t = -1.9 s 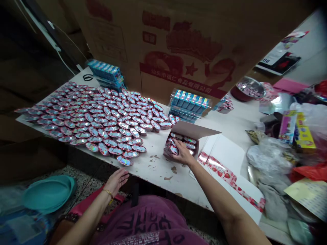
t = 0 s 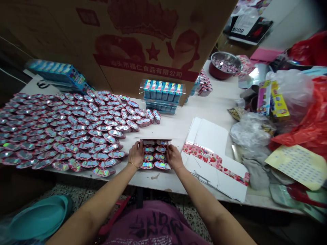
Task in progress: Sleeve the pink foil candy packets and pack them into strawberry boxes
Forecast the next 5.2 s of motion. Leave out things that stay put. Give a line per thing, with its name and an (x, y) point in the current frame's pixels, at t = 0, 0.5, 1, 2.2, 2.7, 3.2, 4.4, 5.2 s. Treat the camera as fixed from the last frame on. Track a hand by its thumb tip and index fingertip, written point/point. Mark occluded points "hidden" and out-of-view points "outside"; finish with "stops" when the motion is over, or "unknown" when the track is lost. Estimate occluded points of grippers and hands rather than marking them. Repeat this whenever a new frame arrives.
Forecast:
pink strawberry candy box: (155, 154) (154, 160) (155, 161) (155, 162) (154, 165) (153, 165) (170, 155) (144, 197)
left hand: (144, 149)/(143, 142) (140, 148)/(146, 143) (147, 175)/(150, 155) (139, 166)/(137, 168) (139, 170)/(139, 170) (146, 171)/(149, 157) (156, 154)/(155, 150) (146, 176)/(143, 170)
right hand: (168, 151)/(166, 144) (174, 145)/(165, 142) (162, 177)/(159, 154) (171, 169)/(170, 171) (172, 173)/(172, 171) (165, 169)/(157, 162) unknown

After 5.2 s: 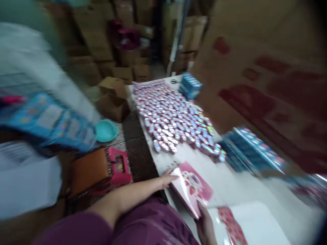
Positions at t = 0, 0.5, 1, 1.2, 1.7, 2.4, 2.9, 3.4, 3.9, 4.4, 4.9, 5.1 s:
pink strawberry candy box: (191, 189) (248, 185) (248, 183) (244, 183) stops
folding pink and white strawberry box: (243, 226) (243, 226) (243, 226) outside outside outside (255, 219) outside (273, 188) (199, 186) (192, 179) (193, 181)
left hand: (180, 180)/(177, 174) (213, 176)/(207, 169) (190, 176)/(185, 173) (187, 172)/(183, 168) (192, 184)/(189, 181) (248, 178)/(244, 176) (210, 159)/(210, 157) (186, 210)/(217, 229) (202, 161)/(196, 155) (173, 178)/(170, 174) (174, 188)/(190, 181) (176, 193)/(195, 185)
right hand: (197, 204)/(194, 200) (251, 202)/(248, 199) (258, 203)/(256, 202) (231, 242)/(249, 239) outside outside (269, 234)/outside (302, 240)/(304, 243) outside (203, 224)/(211, 217) (186, 190)/(188, 180) (199, 200)/(204, 190)

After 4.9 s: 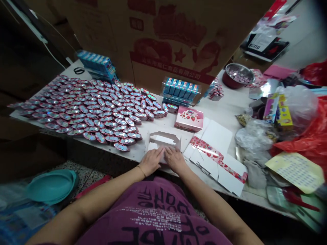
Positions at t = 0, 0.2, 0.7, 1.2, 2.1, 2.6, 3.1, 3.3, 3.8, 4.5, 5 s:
folding pink and white strawberry box: (163, 147) (164, 148) (167, 148) (169, 148) (164, 151) (162, 153) (163, 157) (162, 157) (164, 153) (159, 139) (160, 146)
left hand: (158, 164)/(164, 148) (163, 165)/(169, 147) (162, 165)/(169, 148) (163, 165)/(169, 149) (157, 144)/(152, 130) (158, 139)/(159, 132) (159, 150)/(163, 140) (159, 150)/(163, 140) (153, 153)/(149, 149) (134, 147)/(140, 140) (147, 146)/(141, 132)
right hand: (166, 156)/(163, 149) (177, 154)/(175, 146) (182, 151)/(184, 141) (180, 147)/(186, 137) (176, 143)/(176, 143) (178, 152)/(173, 144) (172, 158)/(169, 145) (165, 154)/(166, 145) (170, 149)/(173, 145) (176, 163)/(171, 155) (161, 162)/(160, 153)

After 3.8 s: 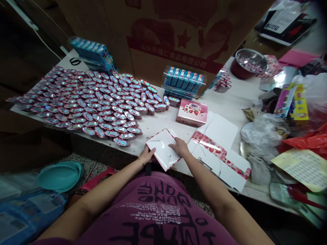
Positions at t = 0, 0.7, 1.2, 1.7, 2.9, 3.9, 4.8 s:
folding pink and white strawberry box: (164, 149) (157, 135) (159, 142) (153, 145) (151, 146) (148, 142) (147, 143)
pair of pink foil candy packets: (171, 101) (171, 101) (171, 101) (171, 101) (168, 100) (149, 135) (149, 135)
pair of pink foil candy packets: hidden hidden hidden (159, 104) (159, 104) (158, 104) (159, 111)
left hand: (153, 148)/(149, 145) (131, 144)/(138, 136) (146, 142)/(139, 128) (133, 148)/(133, 147) (132, 151)/(134, 150) (128, 146)/(128, 144) (126, 145)/(127, 144)
right hand: (170, 144)/(173, 140) (175, 161)/(170, 152) (161, 157)/(160, 149) (169, 128)/(167, 121) (165, 103)/(166, 96) (157, 116)/(155, 104) (158, 114)/(161, 104)

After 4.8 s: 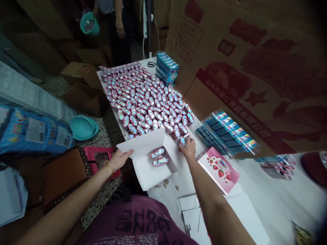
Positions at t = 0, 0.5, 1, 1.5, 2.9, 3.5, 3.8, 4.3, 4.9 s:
pair of pink foil candy packets: (183, 141) (162, 175) (164, 167) stops
pair of pink foil candy packets: (179, 129) (179, 129) (179, 129) (177, 130) (143, 162) stops
pair of pink foil candy packets: (187, 119) (187, 119) (187, 119) (187, 119) (185, 118) (149, 184) (149, 178) (148, 179) (149, 175)
right hand: (180, 143)/(190, 136) (164, 183)/(154, 170) (174, 132)/(186, 125) (174, 134)/(183, 126) (181, 122)/(190, 115) (154, 192)/(142, 174) (153, 188)/(139, 174) (151, 190)/(139, 178) (149, 189)/(143, 178)

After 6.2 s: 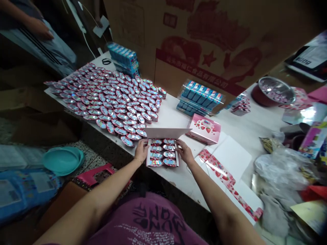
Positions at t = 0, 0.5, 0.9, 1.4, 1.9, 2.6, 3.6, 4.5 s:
folding pink and white strawberry box: (162, 151) (163, 159) (163, 156) (164, 158) (164, 153) (165, 155) (163, 154) (211, 124)
left hand: (149, 145)/(149, 138) (153, 153)/(155, 144) (156, 169)/(158, 151) (150, 172)/(147, 166) (150, 164)/(149, 164) (149, 165)/(150, 164) (155, 168)/(161, 158) (197, 125)/(198, 119)
right hand: (176, 147)/(177, 138) (175, 151)/(169, 144) (169, 170)/(166, 151) (179, 172)/(179, 166) (181, 165)/(180, 165) (175, 169)/(178, 157) (169, 169)/(164, 160) (228, 132)/(235, 128)

